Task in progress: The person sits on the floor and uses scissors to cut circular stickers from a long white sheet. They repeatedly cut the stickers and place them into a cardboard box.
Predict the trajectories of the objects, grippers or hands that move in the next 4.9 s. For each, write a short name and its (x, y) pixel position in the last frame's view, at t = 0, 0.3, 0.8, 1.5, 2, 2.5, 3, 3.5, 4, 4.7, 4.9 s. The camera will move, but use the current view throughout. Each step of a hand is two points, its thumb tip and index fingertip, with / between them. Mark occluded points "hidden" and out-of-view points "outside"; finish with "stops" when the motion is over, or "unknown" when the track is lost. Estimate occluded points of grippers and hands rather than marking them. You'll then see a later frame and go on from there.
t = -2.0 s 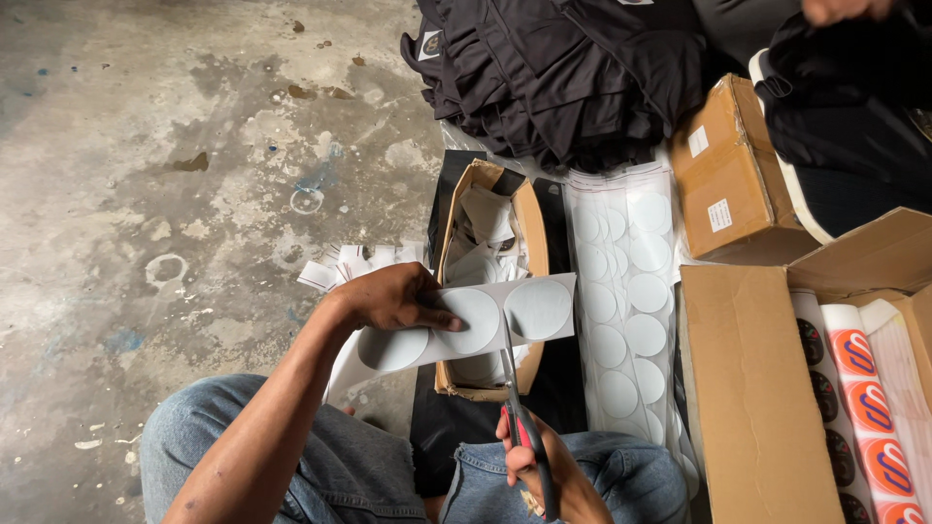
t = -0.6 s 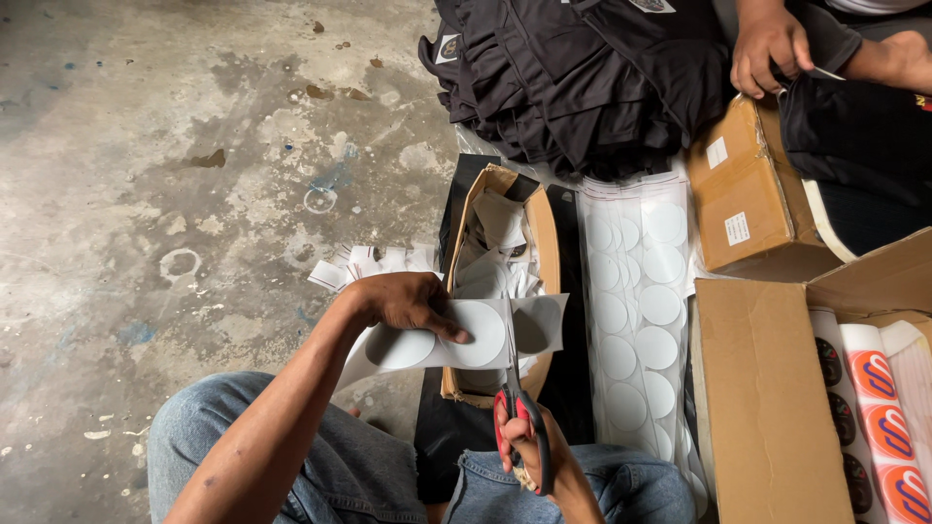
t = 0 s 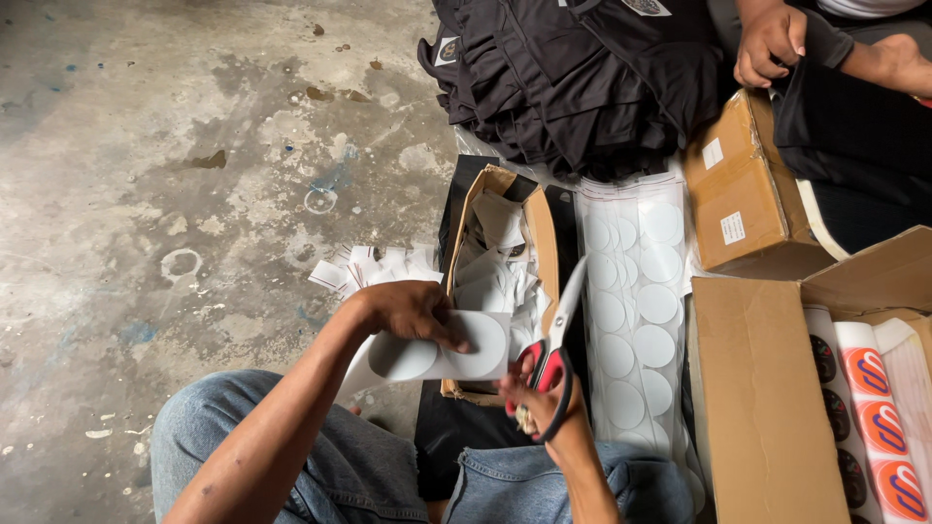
red and black scissors: (552, 354) (617, 324) (559, 427) (513, 410) (516, 407) (513, 395) (577, 345) (595, 342) (506, 388) (504, 380) (502, 379)
short white sticker strip: (430, 349) (461, 349) (467, 320) (477, 328) (481, 331) (453, 341) (474, 362) (498, 293) (516, 293) (513, 299) (511, 305)
left hand: (467, 353)/(446, 353) (463, 360)/(441, 356) (461, 328)/(422, 315) (474, 335)/(440, 327) (480, 343)/(445, 334) (477, 350)/(445, 341) (490, 361)/(467, 363) (472, 291)/(470, 301) (494, 290)/(465, 310) (497, 298)/(471, 318) (499, 305)/(476, 324)
right hand: (501, 381)/(522, 374) (552, 348)/(579, 341) (551, 446)/(532, 432) (516, 467)/(499, 451) (509, 464)/(498, 443) (502, 449)/(499, 433) (518, 361)/(547, 358) (562, 377)/(563, 357) (488, 412)/(485, 416) (478, 408)/(492, 425) (474, 404)/(488, 425)

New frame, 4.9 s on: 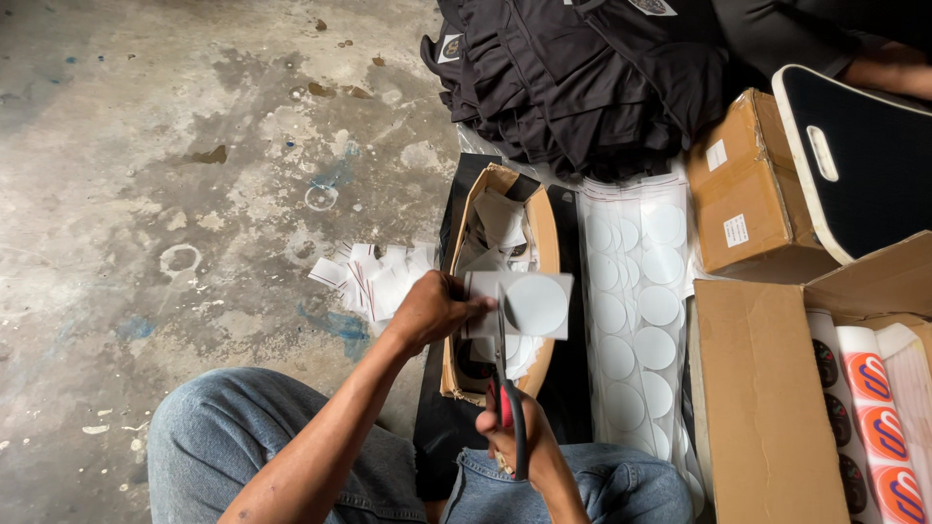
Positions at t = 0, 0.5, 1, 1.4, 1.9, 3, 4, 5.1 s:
red and black scissors: (502, 378) (505, 374) (593, 389) (565, 391) stops
short white sticker strip: (513, 304) (483, 318) hidden hidden hidden hidden hidden hidden
long white sticker strip: hidden hidden hidden (614, 308) (611, 296) (634, 319) (634, 398) (343, 401)
left hand: (501, 303)/(478, 322) (497, 319)/(477, 324) (415, 295)/(381, 263) (434, 299)/(401, 266) (437, 305)/(405, 268) (444, 323)/(413, 282) (609, 409)/(657, 334) unknown
right hand: (474, 403)/(488, 424) (472, 396)/(486, 406) (577, 371)/(585, 396) (577, 381)/(593, 385) (624, 374)/(645, 373) (625, 374)/(658, 381) (635, 382)/(630, 367) (586, 301)/(582, 294)

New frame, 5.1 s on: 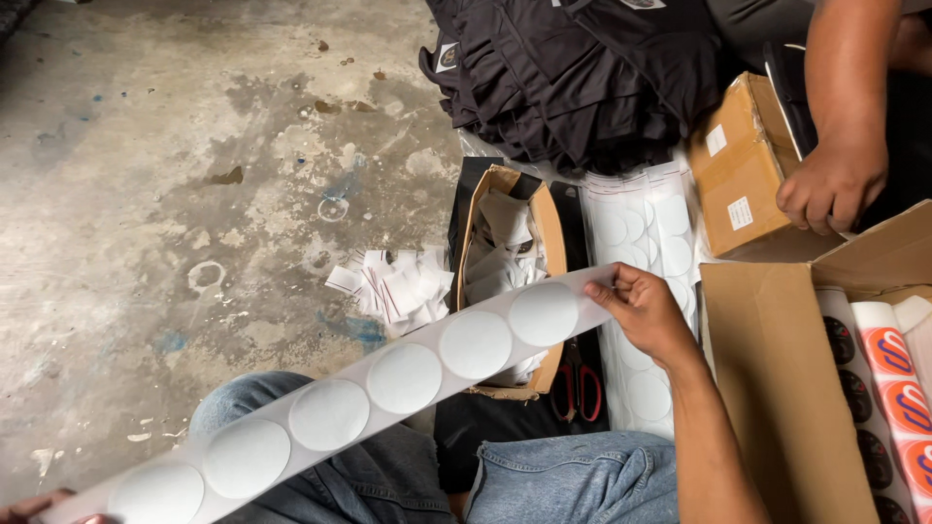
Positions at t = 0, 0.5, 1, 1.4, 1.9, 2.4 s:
long white sticker strip: (364, 396) (359, 396) (382, 388) (386, 396) (394, 405) (400, 407)
right hand: (588, 287)/(585, 281) (578, 286)/(579, 287) (609, 282)/(612, 277) (605, 284)/(608, 281) (557, 296)/(555, 292) (562, 289)/(562, 287)

